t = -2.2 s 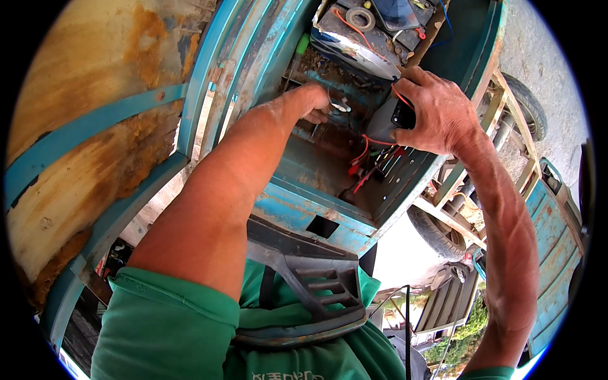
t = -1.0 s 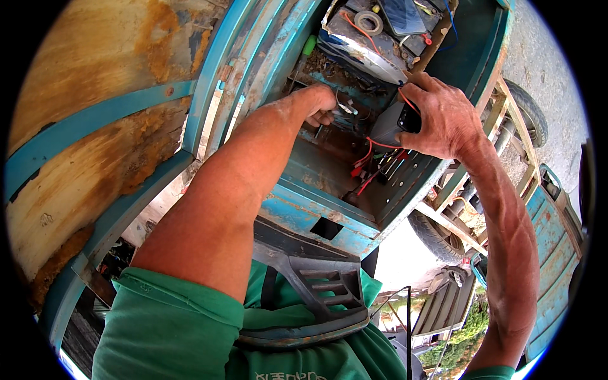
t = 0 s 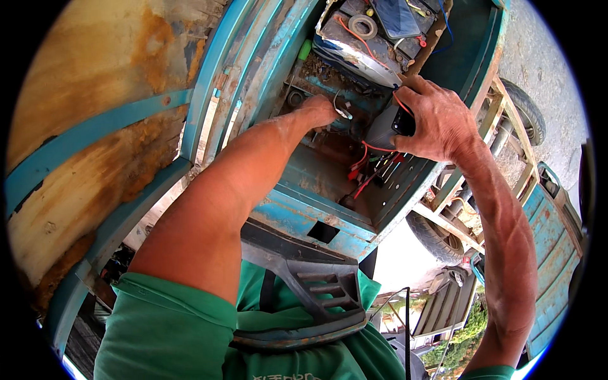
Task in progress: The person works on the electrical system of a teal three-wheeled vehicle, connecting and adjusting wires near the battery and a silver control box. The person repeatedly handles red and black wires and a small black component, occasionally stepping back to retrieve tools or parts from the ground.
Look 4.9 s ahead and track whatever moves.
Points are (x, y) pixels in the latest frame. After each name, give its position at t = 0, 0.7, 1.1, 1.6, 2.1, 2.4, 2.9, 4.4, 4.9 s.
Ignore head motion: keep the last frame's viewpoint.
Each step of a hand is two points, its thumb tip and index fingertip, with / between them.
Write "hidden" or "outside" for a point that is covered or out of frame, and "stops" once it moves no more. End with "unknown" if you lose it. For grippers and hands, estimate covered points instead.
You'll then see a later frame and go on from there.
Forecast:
left hand: (341, 111)/(329, 115) (350, 120)/(348, 125) (348, 121)/(346, 128) (342, 120)/(340, 122) (340, 111)/(339, 118) (335, 112)/(334, 116) (336, 113)/(335, 118) (347, 116)/(350, 117) (353, 114)/(354, 119)

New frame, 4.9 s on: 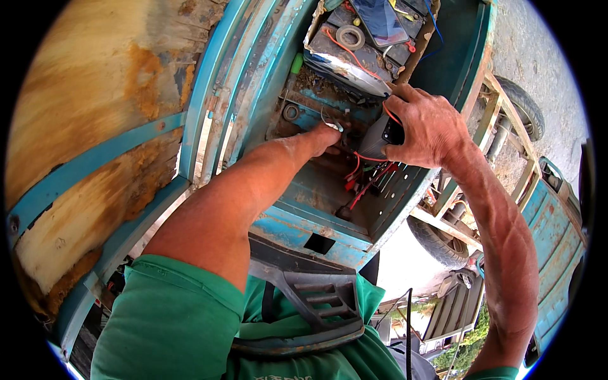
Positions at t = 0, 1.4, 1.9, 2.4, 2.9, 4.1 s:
silver control box: (380, 138) (379, 138) (339, 151) (329, 137) stops
left hand: (349, 125)/(350, 130) (343, 116)/(341, 107) (350, 110)/(345, 107) (348, 111)/(346, 112) (359, 114)/(358, 114) (351, 120)/(349, 115)
right hand: (395, 144)/(397, 108) (396, 144)/(396, 110) (338, 165)/(353, 127) (336, 199)/(347, 177) (364, 201)/(366, 187) (338, 207)/(333, 199)

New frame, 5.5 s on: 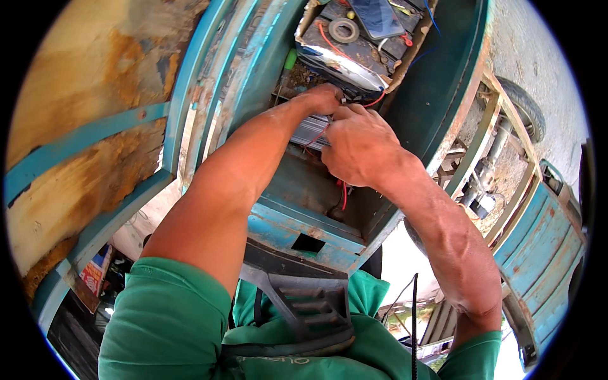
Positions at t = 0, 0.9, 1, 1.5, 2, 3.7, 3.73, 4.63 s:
left hand: (341, 115)/(337, 108) (334, 109)/(335, 108) (334, 110)/(334, 108) (335, 110)/(339, 108) (334, 110)/(341, 108) (311, 84)/(302, 81) (313, 84)/(301, 80) (293, 321)/(278, 292)
right hand: (336, 151)/(341, 140) (344, 112)/(346, 110) (342, 113)/(344, 109) (334, 118)/(339, 109) (331, 116)/(341, 112) (382, 152)/(399, 151) (386, 154)/(404, 153) (396, 153)/(405, 143)

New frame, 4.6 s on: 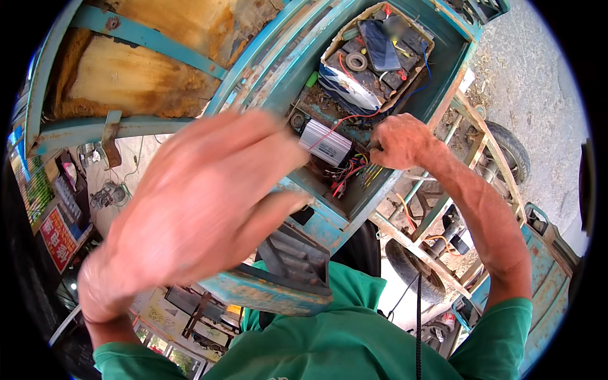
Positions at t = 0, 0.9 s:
left hand: (291, 193)/(287, 158) (199, 298)/(190, 280)
right hand: (378, 152)/(387, 148) (399, 153)/(403, 140)

